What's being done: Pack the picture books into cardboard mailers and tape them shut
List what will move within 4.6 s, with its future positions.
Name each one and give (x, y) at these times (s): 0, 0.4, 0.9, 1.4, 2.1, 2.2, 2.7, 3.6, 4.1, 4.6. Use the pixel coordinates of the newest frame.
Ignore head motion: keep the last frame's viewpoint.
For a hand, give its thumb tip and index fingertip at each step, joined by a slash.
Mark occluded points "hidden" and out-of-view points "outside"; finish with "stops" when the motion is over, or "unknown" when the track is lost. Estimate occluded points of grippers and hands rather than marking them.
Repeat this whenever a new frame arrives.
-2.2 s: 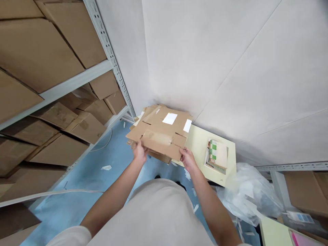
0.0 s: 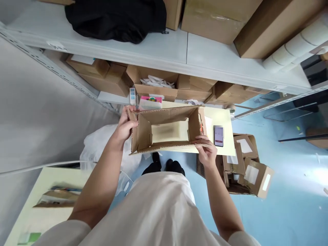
brown cardboard mailer box: (167, 128) (173, 133) (172, 129) (173, 128) (174, 127) (174, 128) (174, 127) (176, 129) (175, 134) (177, 136)
left hand: (136, 122)/(134, 112) (149, 125)/(145, 116) (151, 128)/(144, 115) (148, 132)/(150, 117) (154, 132)/(153, 119) (150, 138)/(149, 119) (154, 142)/(146, 118) (161, 130)/(153, 115) (164, 140)/(157, 125) (177, 152)/(176, 131)
right hand: (195, 146)/(194, 145) (196, 152)/(192, 147) (201, 128)/(204, 122) (196, 122)/(199, 112) (197, 120)/(200, 103) (203, 128)/(200, 112) (203, 138)/(197, 121) (196, 130)/(198, 119) (192, 142)/(194, 132) (193, 138)/(195, 132)

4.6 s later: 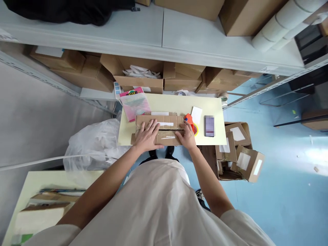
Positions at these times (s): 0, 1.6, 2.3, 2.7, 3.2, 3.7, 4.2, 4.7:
brown cardboard mailer box: (161, 130) (156, 135) (156, 135) (159, 134) (161, 133) (166, 130) (164, 127) (163, 127)
blue and orange tape dispenser: (190, 124) (175, 128) (181, 133) (178, 133) (182, 131) (200, 130) (203, 126) (202, 129)
left hand: (163, 146)/(160, 124) (163, 122)/(163, 124) (128, 130)/(127, 131) (138, 132)/(137, 129) (153, 150)/(158, 121) (152, 149)/(156, 121) (182, 147)/(186, 121) (181, 148)/(185, 132)
right hand: (179, 131)/(182, 124) (181, 122)/(188, 126) (187, 127)/(197, 131) (186, 126)/(195, 130) (185, 126)/(194, 130) (201, 128)/(208, 132) (198, 127)/(206, 129) (192, 130)/(199, 132)

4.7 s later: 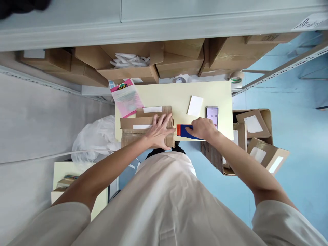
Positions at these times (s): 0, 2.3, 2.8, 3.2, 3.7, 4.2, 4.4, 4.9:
brown cardboard mailer box: (147, 127) (142, 127) (141, 132) (149, 129) (144, 132) (142, 131) (141, 133) (144, 139)
blue and orange tape dispenser: (188, 131) (194, 125) stops
left hand: (170, 149)/(176, 130) (111, 135)/(128, 123) (135, 133)/(125, 109) unknown
right hand: (184, 128)/(193, 130) (168, 137)/(171, 125) unknown

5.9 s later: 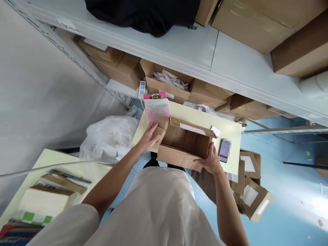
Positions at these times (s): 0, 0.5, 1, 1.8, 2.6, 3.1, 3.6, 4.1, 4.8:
brown cardboard mailer box: (184, 143) (187, 146) (186, 144) (182, 138) (182, 138) (184, 132) (179, 129) (177, 128) (175, 126)
pink picture book in a plastic sleeve: (157, 108) (156, 108) (144, 102) (195, 156) (194, 144) (187, 141) (178, 136) (174, 131) (172, 129)
left hand: (160, 136)/(158, 123) (157, 118)/(146, 112) (138, 116)/(137, 109) (176, 159)/(181, 155) (177, 139)/(181, 139) (177, 144)/(174, 129) (163, 130)/(168, 128) (159, 121)/(160, 122) (156, 132)/(136, 108)
right hand: (194, 160)/(212, 142) (194, 159)/(213, 142) (193, 157)/(212, 141) (195, 155)/(203, 140) (194, 150)/(209, 135) (199, 156)/(212, 140) (204, 151)/(194, 145) (196, 150)/(192, 150) (193, 129)/(188, 117)

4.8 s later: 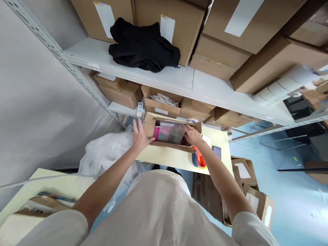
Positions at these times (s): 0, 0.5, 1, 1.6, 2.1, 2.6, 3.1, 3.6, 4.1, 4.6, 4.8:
brown cardboard mailer box: (171, 133) (176, 129) (174, 130) (172, 132) (177, 141) (179, 140) (179, 142) (177, 147) stops
blue and orange tape dispenser: (198, 158) (198, 158) (198, 158) (198, 158) (198, 158) (198, 158) (200, 154) (195, 141) (192, 144) (201, 147) (200, 148)
pink picture book in a plastic sleeve: (169, 133) (177, 129) (177, 129) (177, 129) hidden hidden hidden hidden hidden hidden hidden
left hand: (156, 139)/(140, 119) (162, 135)/(163, 128) (167, 127)/(164, 114) (158, 133)/(148, 117) (165, 140)/(164, 131) (173, 156)/(176, 135) (173, 157)/(174, 137) (175, 155)/(174, 140) (182, 136)/(181, 139) (157, 132)/(155, 134) (151, 134)/(150, 137)
right hand: (186, 134)/(181, 125) (193, 131)/(189, 119) (196, 134)/(194, 122) (186, 138)/(195, 123) (193, 149)/(194, 142) (196, 147)/(194, 142) (196, 161)/(196, 160) (203, 137)/(206, 145) (198, 139)/(202, 146) (205, 142)/(211, 150) (204, 143)/(211, 151)

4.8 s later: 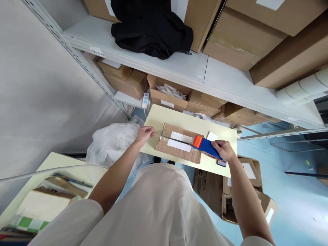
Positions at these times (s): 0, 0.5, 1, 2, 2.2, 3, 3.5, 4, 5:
brown cardboard mailer box: (179, 143) (179, 143) (182, 143) (184, 141) (185, 141) (183, 143) (182, 141) (179, 131) (195, 130)
blue and orange tape dispenser: (207, 147) (205, 147) (210, 149) (222, 156) (211, 153) (206, 151) (206, 151) (206, 151) (210, 148)
left hand: (156, 128)/(154, 130) (166, 138)/(161, 125) (172, 155)/(182, 131) (197, 164)/(204, 145) (202, 168)/(202, 151) (166, 136)/(158, 126) (167, 141)/(164, 132) (168, 123)/(161, 117) (217, 138)/(211, 139)
right hand: (212, 143)/(218, 151) (210, 142)/(217, 150) (217, 144)/(224, 152) (222, 152)/(228, 159) (212, 149)/(216, 155) (202, 158)/(203, 152) unknown

